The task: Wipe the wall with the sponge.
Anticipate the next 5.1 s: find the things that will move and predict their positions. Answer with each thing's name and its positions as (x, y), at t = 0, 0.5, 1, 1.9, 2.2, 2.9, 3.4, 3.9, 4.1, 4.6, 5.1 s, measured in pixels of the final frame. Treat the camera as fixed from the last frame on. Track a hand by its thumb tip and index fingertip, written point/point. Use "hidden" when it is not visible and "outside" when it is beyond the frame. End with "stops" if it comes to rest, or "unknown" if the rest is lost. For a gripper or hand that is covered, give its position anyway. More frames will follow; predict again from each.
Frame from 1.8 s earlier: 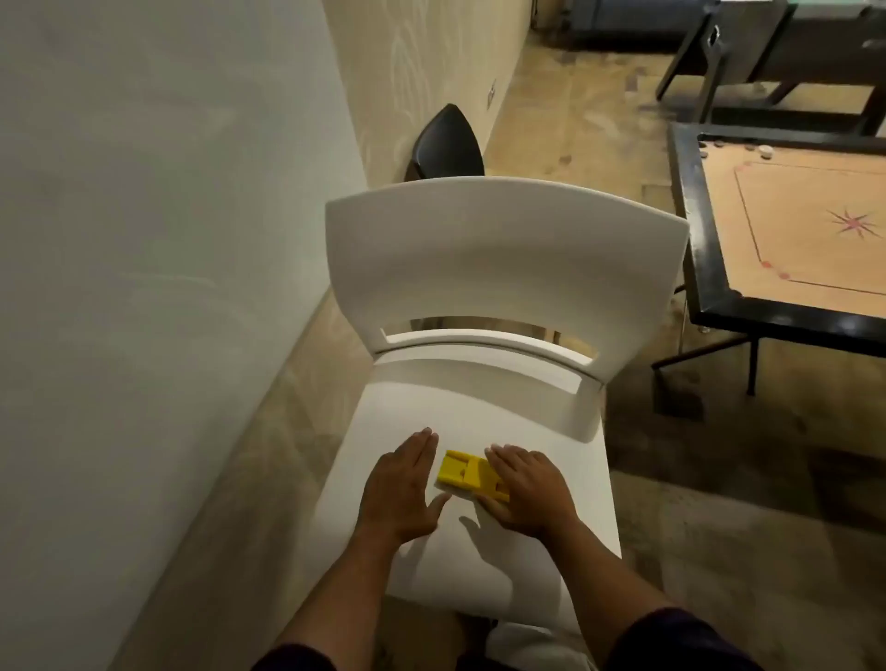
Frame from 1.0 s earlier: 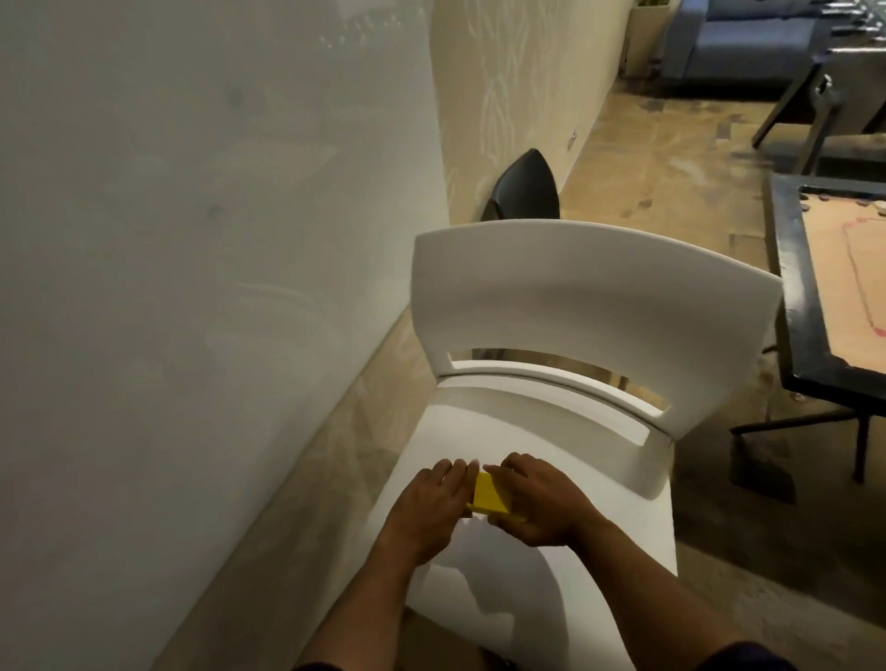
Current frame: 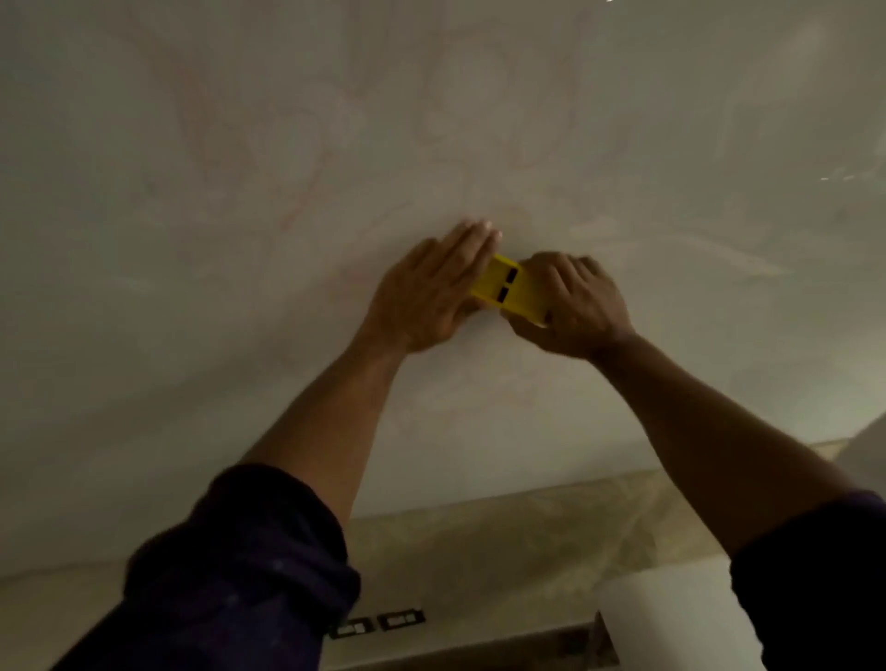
yellow sponge eraser: (511, 288) (382, 140) outside (152, 143) (174, 178) (169, 114) outside outside outside outside outside
left hand: (486, 287)/(483, 228) (163, 114)/(60, 20) (80, 135)/(2, 62) (77, 144)/(13, 66) (79, 145)/(14, 68) (69, 127)/(5, 39) (69, 10)/outside outside outside outside outside
right hand: (509, 304)/(532, 262) (390, 153)/(398, 73) (227, 18)/outside (179, 129)/(132, 107) (202, 185)/(159, 164) (205, 113)/(159, 83) outside outside outside outside outside

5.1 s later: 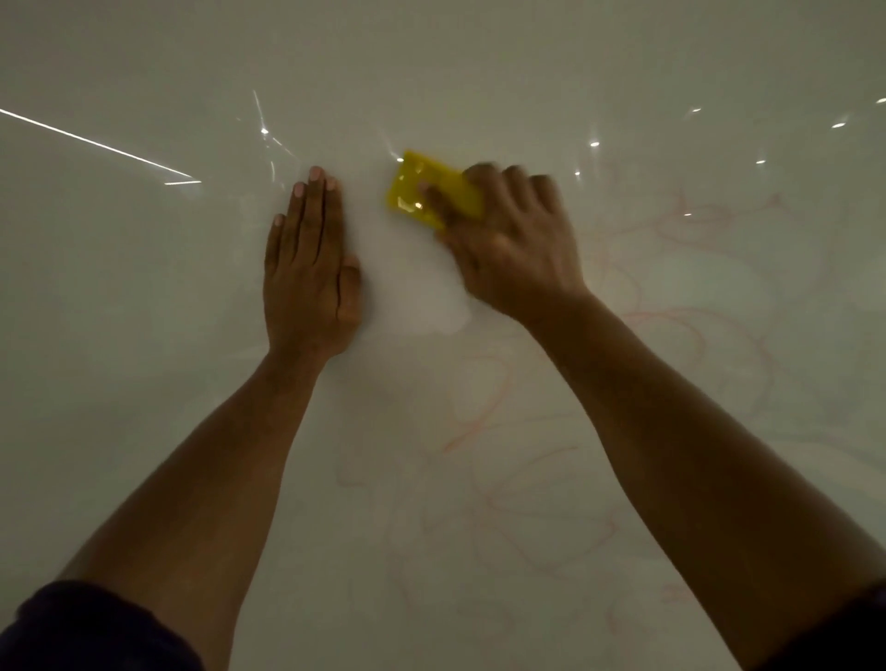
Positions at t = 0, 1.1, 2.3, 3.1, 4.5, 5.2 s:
yellow sponge eraser: (436, 192) (594, 160) (492, 330) (593, 249) (718, 138) (773, 199)
left hand: (337, 252)/(316, 185) (353, 263)/(332, 186) (410, 250)/(393, 177) (444, 232)/(436, 164) (507, 220)/(511, 144) (517, 216)/(524, 140)
right hand: (469, 202)/(459, 169) (596, 199)/(596, 159) (522, 341)/(490, 313) (614, 273)/(599, 229) (716, 184)/(737, 123) (751, 258)/(750, 213)

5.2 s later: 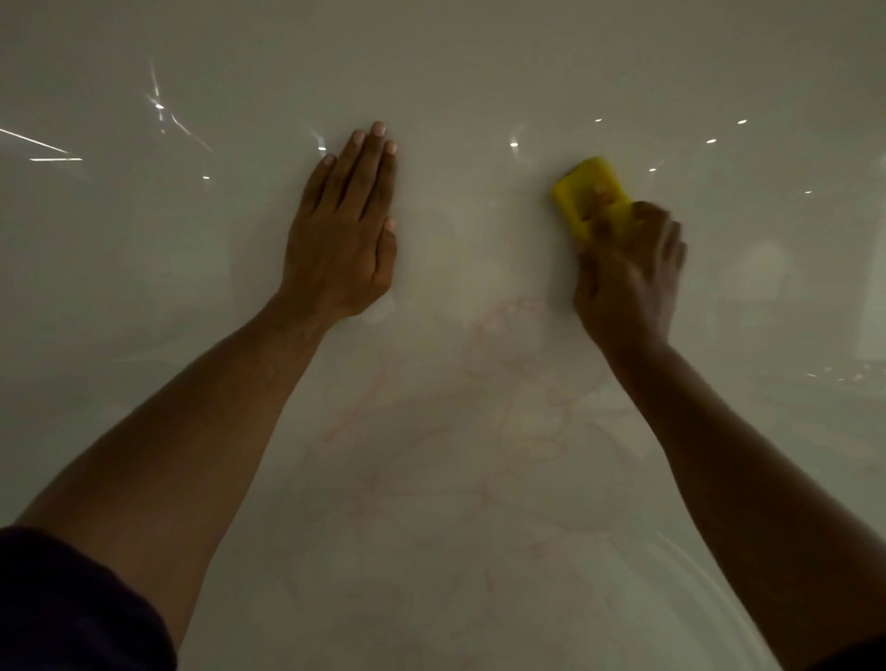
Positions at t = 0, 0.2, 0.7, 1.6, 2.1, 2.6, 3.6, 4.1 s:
yellow sponge eraser: (595, 203) (590, 212) (663, 227) (576, 299) (543, 329) (586, 270) (570, 260) (526, 307)
left hand: (381, 211)/(381, 138) (403, 213)/(412, 139) (458, 206)/(465, 133) (474, 222)/(495, 154) (475, 221)/(503, 153) (485, 227)/(520, 165) (423, 224)/(445, 163) (421, 224)/(440, 162)
right hand: (582, 254)/(580, 215) (619, 238)/(621, 197) (653, 264)/(680, 209) (606, 317)/(606, 279) (566, 343)/(546, 312) (624, 288)/(623, 246) (576, 298)/(595, 258) (532, 332)/(533, 293)

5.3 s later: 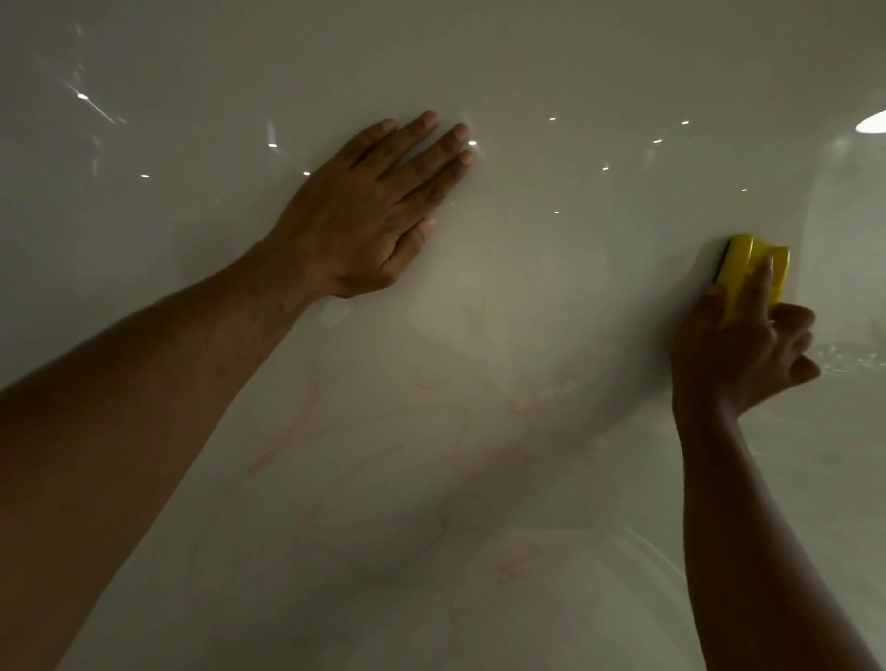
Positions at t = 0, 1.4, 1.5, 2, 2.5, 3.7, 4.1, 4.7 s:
yellow sponge eraser: (749, 279) (339, 377) (381, 313) (274, 407) (322, 348) (253, 497) (253, 489) (371, 413)
left hand: (425, 210)/(461, 141) (283, 198)/(294, 118) (281, 198)/(291, 119) (283, 202)/(290, 123) (218, 247)/(209, 172) (214, 264)/(193, 187) (214, 266)/(192, 192) (259, 280)/(245, 201)
right hand: (721, 292)/(775, 263) (378, 378)/(338, 356) (397, 336)/(381, 300) (307, 417)/(265, 392) (330, 391)/(301, 356) (289, 478)/(251, 464) (304, 462)/(266, 450) (410, 412)/(386, 382)

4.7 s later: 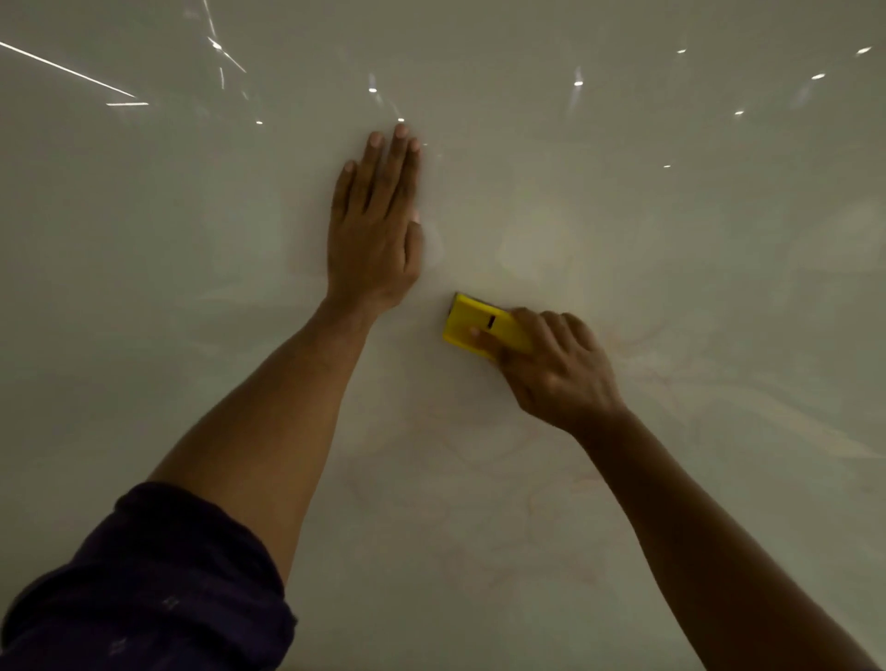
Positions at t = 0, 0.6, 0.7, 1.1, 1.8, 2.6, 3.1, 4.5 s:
yellow sponge eraser: (487, 329) (578, 329) (673, 298) (644, 329) (684, 341) (691, 292) (748, 350) (711, 393)
left hand: (410, 210)/(407, 142) (500, 224)/(500, 157) (502, 227)/(516, 161) (581, 242)/(594, 178) (596, 256)/(637, 179) (640, 230)/(692, 174) (651, 253)/(695, 187) (679, 274)/(715, 212)
right hand: (519, 333)/(503, 304) (613, 346)/(609, 308) (658, 330)/(674, 287) (643, 364)/(652, 324) (692, 370)/(698, 338) (694, 325)/(705, 283) (733, 382)/(754, 341) (709, 419)/(730, 382)

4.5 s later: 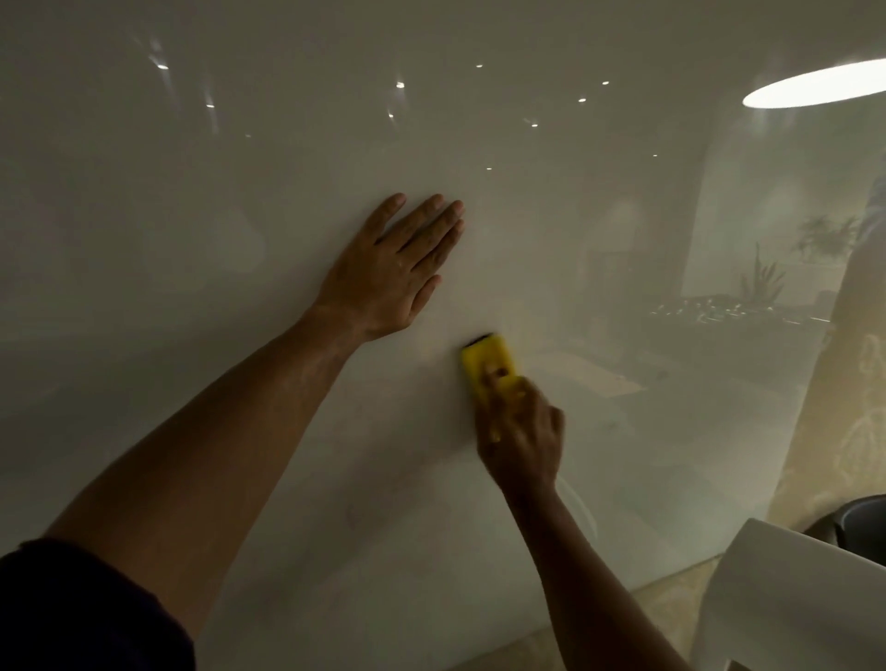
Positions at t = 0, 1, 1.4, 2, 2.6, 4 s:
yellow sponge eraser: (491, 372) (459, 345) (436, 339) (335, 361) (294, 377) (148, 448)
left hand: (440, 268)/(459, 209) (397, 262)/(427, 214) (337, 264)/(363, 212) (239, 270)/(259, 209) (185, 286)/(198, 222) (60, 321)/(34, 244)
right hand: (493, 396)/(503, 360) (450, 369)/(458, 326) (427, 368)/(434, 327) (363, 392)/(326, 354) (318, 406)/(282, 371) (200, 441)/(145, 425)

